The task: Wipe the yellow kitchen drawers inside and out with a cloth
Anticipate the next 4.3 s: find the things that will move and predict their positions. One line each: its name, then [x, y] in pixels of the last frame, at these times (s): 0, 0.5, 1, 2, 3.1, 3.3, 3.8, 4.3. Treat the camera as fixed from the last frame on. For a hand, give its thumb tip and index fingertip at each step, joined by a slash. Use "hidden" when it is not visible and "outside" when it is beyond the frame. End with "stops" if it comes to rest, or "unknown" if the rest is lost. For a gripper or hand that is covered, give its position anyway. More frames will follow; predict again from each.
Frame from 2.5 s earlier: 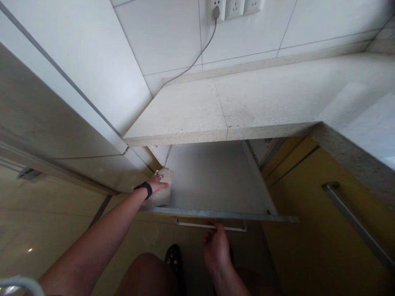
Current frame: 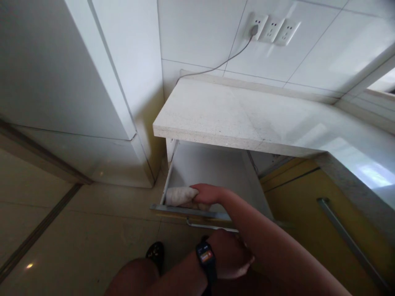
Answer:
beige cleaning cloth: [183, 196] [259, 207] [184, 198] outside [383, 183] stops
yellow drawer with white interior and metal handle: [211, 183] [207, 183] [210, 183] [212, 188] [219, 188] [221, 189] [220, 171] [216, 166]
left hand: [247, 260]/[244, 257] [226, 253]/[227, 236] [223, 243]/[232, 236] [223, 251]/[238, 238] [210, 239]/[212, 230] [212, 231]/[211, 229] [206, 205]/[210, 195] [212, 221]/[211, 211]
right hand: [198, 202]/[189, 200] [265, 209]/[263, 208] [198, 206]/[194, 204] outside [229, 236]/[225, 228] [227, 231]/[225, 228] [223, 198]/[222, 198] [220, 181]/[221, 182]

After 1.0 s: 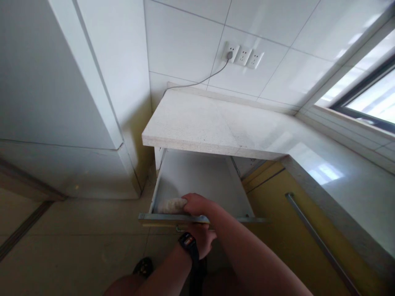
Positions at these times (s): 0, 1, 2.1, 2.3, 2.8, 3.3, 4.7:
beige cleaning cloth: [173, 206] [351, 179] [332, 177] stops
yellow drawer with white interior and metal handle: [197, 187] [200, 191] [206, 191] [207, 192] [207, 175] [203, 171] [205, 170]
left hand: [211, 244]/[219, 236] [212, 251]/[225, 237] [200, 241]/[201, 233] [201, 234]/[200, 232] [195, 209]/[198, 199] [201, 224]/[200, 215] [197, 244]/[196, 244]
right hand: [187, 210]/[183, 209] [348, 189]/[353, 176] [217, 236]/[213, 230] [215, 232]/[213, 229] [210, 201]/[210, 201] [207, 185]/[208, 186] [215, 259]/[211, 256]

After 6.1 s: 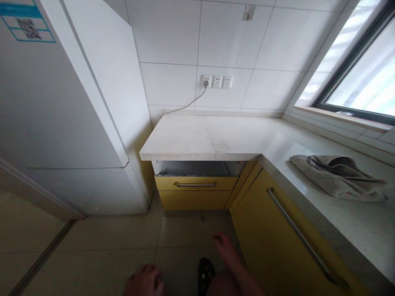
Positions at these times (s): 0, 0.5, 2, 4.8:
yellow drawer with white interior and metal handle: [196, 176] [197, 175] [198, 204] [199, 214]
left hand: [159, 279]/[160, 276] [159, 273]/[161, 274] [156, 277]/[156, 279] [153, 221]/[160, 232]
right hand: [216, 239]/[214, 237] [203, 183]/[203, 184] [210, 238]/[212, 242] [246, 227]/[245, 226]

